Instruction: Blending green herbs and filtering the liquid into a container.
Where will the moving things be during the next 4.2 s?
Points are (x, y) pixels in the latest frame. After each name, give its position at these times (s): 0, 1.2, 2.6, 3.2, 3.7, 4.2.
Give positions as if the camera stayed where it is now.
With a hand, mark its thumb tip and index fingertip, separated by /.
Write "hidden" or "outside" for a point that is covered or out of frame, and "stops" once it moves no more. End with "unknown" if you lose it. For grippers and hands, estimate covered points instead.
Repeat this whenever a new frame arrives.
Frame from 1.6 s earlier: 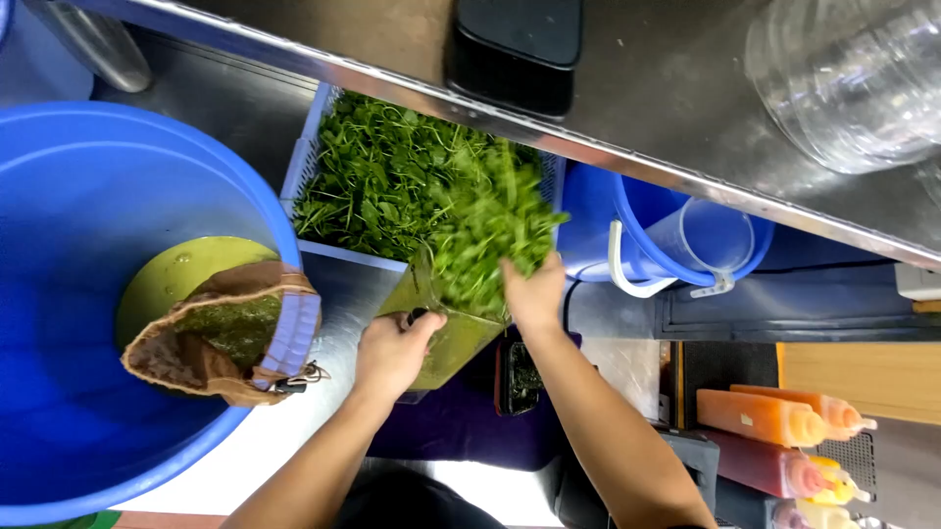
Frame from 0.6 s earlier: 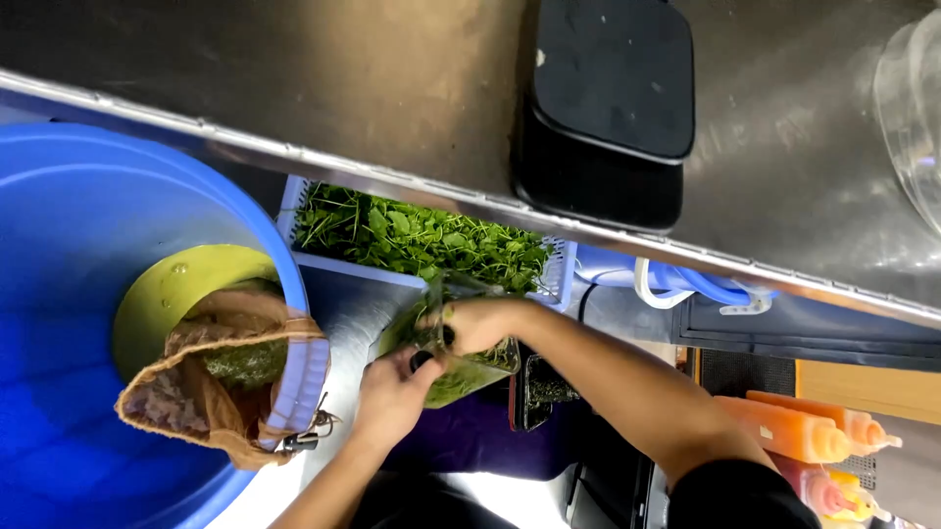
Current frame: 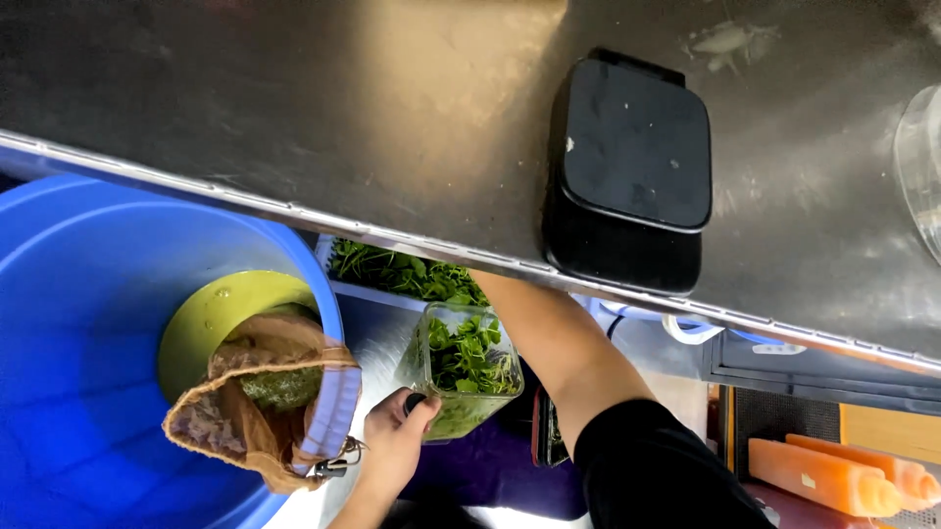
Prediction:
clear blender jar: (463, 375) (465, 385) (469, 346) (477, 350) (466, 373) (497, 376)
handful of green herbs: hidden (470, 340) (478, 325) (486, 336) (470, 368) (497, 374)
left hand: (434, 401)/(431, 412) (453, 390)/(444, 396) (451, 388)/(444, 410) (456, 393)/(448, 412) (427, 436)/(423, 444) (440, 432)/(438, 439)
right hand: (492, 272)/(484, 256) (465, 368)/(460, 361) (527, 338)/(519, 302) (606, 230)/(600, 209) (519, 171)/(528, 155) (807, 330)/(843, 339)

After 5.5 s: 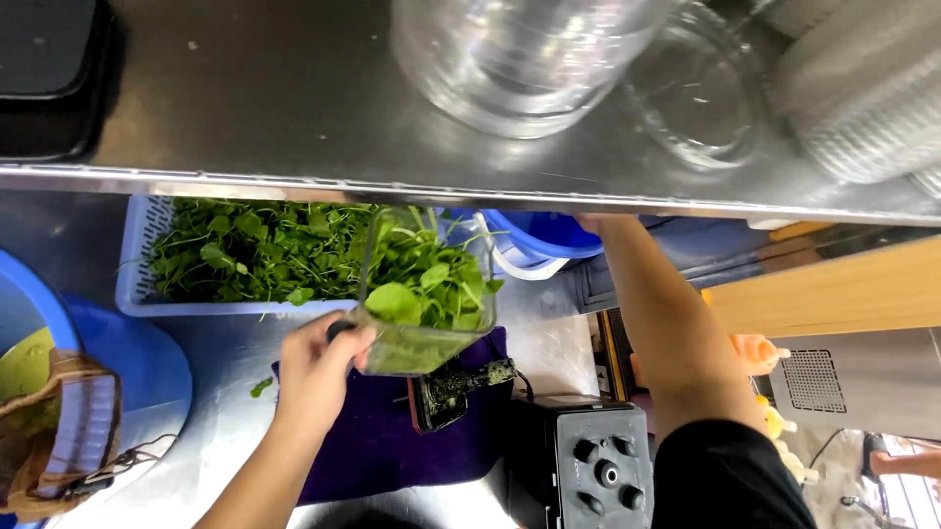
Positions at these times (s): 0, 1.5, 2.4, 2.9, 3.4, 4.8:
clear blender jar: (426, 291) (471, 263) (649, 425) (652, 464) (639, 445) (639, 445)
clear plastic measuring cup: hidden (544, 211) (536, 174) stops
handful of green herbs: (428, 282) (477, 258) (692, 454) (695, 487) (644, 463) (682, 454)
left hand: (367, 332)/(370, 344) (427, 270)/(428, 286) (637, 516)/(631, 516) outside/(618, 527) (372, 374)/(352, 362) (405, 342)/(399, 331)
right hand: (593, 159)/(573, 158) (600, 239)/(607, 254) (745, 455)/(725, 431) (735, 513)/(720, 482) (697, 478)/(702, 441) (656, 483)/(661, 437)

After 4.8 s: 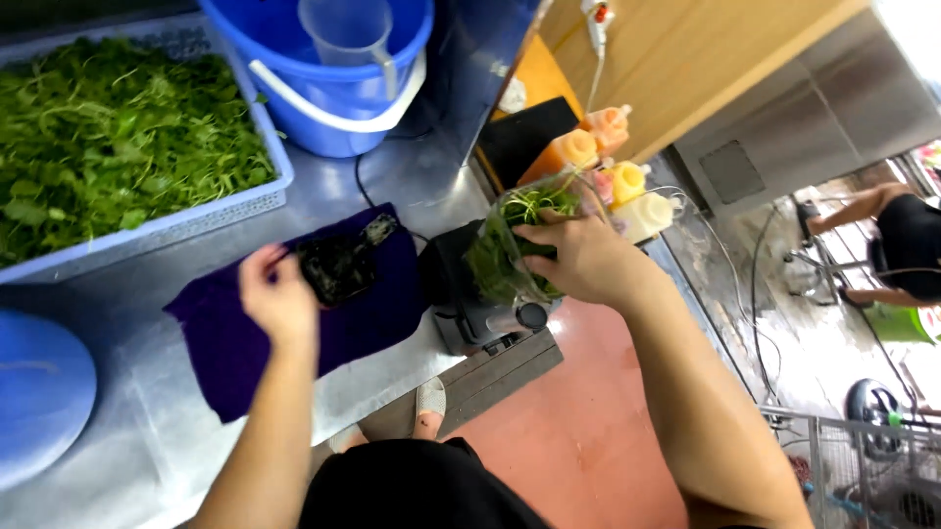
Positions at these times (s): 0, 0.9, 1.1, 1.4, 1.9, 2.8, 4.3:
black blender lid with red rim: (337, 267) (328, 276) (329, 272) (359, 210) (519, 162) (566, 162) (559, 234)
black blender tamper: (373, 235) (371, 253) (371, 249) (457, 200) (565, 196) hidden (573, 177)
left hand: (287, 256)/(275, 248) (312, 279)/(320, 277) (307, 281)/(321, 272) (351, 241)/(353, 222) (517, 209)/(494, 174) (569, 240)/(549, 165) (555, 270)/(579, 187)
right hand: (526, 262)/(518, 223) (558, 256)/(551, 240) (586, 222)/(580, 216) (596, 219)/(584, 218) (664, 191)/(650, 186) (608, 173)/(599, 148) (607, 232)/(598, 203)

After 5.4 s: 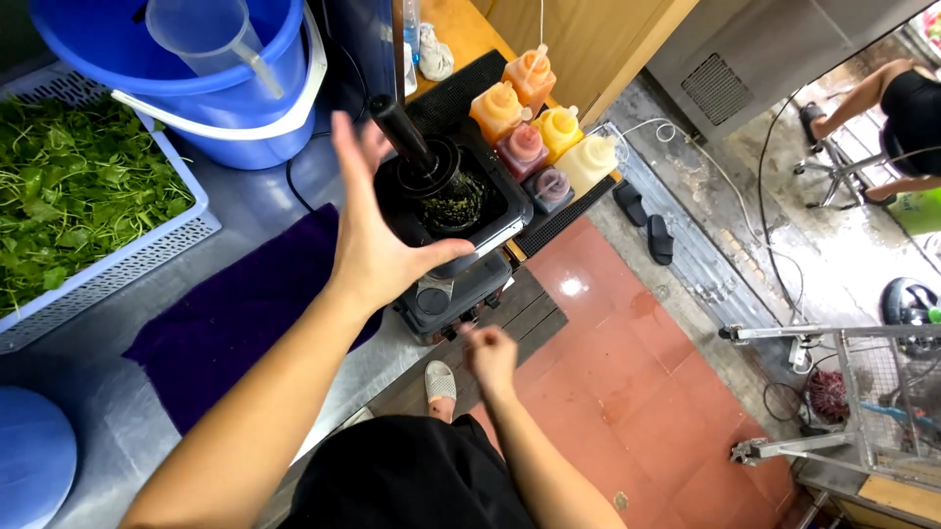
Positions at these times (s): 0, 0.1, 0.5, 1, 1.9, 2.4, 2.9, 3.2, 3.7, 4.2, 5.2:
black blender lid with red rim: (453, 198) (447, 199) (426, 223) (435, 205) (440, 185) (449, 186) (441, 193) (430, 202) stops
black blender tamper: (401, 132) (401, 132) (354, 126) (403, 144) (441, 144) (446, 137) (418, 157) (405, 174) (406, 173) (420, 169) (413, 161)
left hand: (476, 261)/(362, 114) (467, 249)/(365, 111) (461, 253)/(386, 138) (456, 257)/(380, 141) (458, 246)/(378, 133) stops
right hand: (467, 324)/(469, 339) (518, 281)/(519, 308) (303, 121)/(349, 123) (368, 100)/(415, 160) (444, 39)/(473, 102) (451, 2)/(454, 57) (375, 54)/(414, 118) (417, 122)/(432, 170) (388, 106)/(428, 157) (403, 138)/(427, 179) (410, 126)/(435, 170)

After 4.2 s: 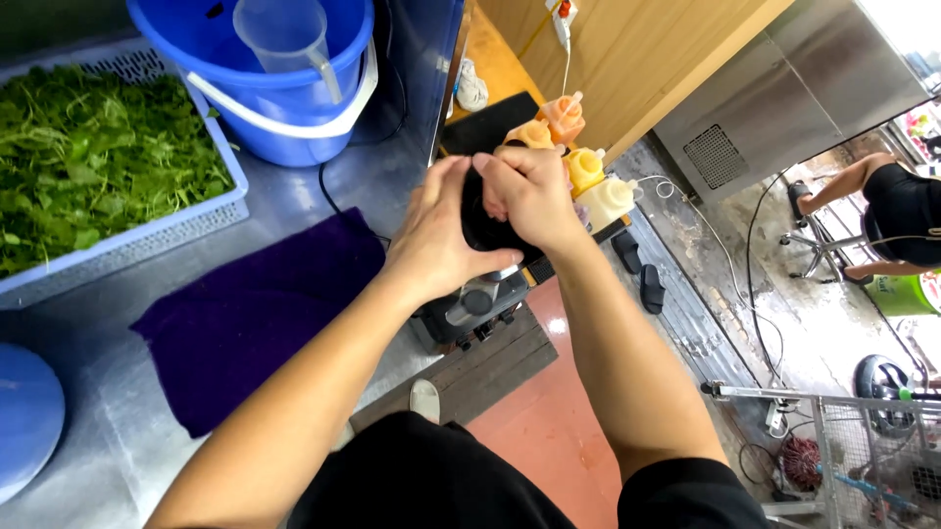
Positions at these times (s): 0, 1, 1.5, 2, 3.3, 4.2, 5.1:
black blender tamper: (500, 184) (495, 176) (501, 175) (509, 188) (504, 182) (500, 181) (429, 134)
left hand: (516, 260)/(455, 155) (513, 254)/(455, 150) (511, 255)/(454, 152) (514, 257)/(460, 151) (477, 159)/(471, 164) (477, 160)/(475, 161) (454, 159)/(458, 165)
right hand: (479, 157)/(494, 195) (487, 148)/(504, 188) (487, 151)/(507, 187) (499, 150)/(518, 193) (514, 129)/(522, 163) (506, 128)/(511, 160) (408, 123)/(422, 100)

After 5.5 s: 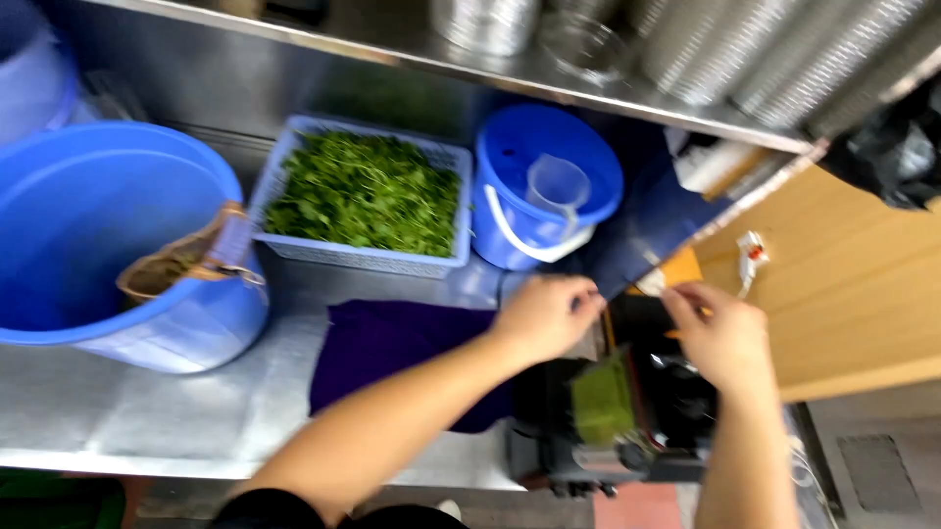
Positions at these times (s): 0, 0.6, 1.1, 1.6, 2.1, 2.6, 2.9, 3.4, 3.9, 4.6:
black blender tamper: (688, 385) (688, 385) (688, 385) (688, 385) (688, 385) (658, 368) (652, 362) (650, 353) (645, 354) (657, 348)
left hand: (601, 296)/(596, 295) outside outside outside (621, 354)/(635, 336) (658, 370)/(675, 351) (648, 363)/(655, 343) (640, 355)/(650, 342) (641, 354)/(646, 338) (638, 346)/(645, 330)
right hand: (670, 294)/(677, 287) (754, 326)/(747, 333) (753, 332)/(747, 342) (722, 324)/(722, 327) (684, 297)/(688, 302) (669, 307)/(673, 310) (659, 309)/(658, 312) (678, 342)/(663, 367) (679, 349)/(669, 370) (682, 340)/(674, 367)

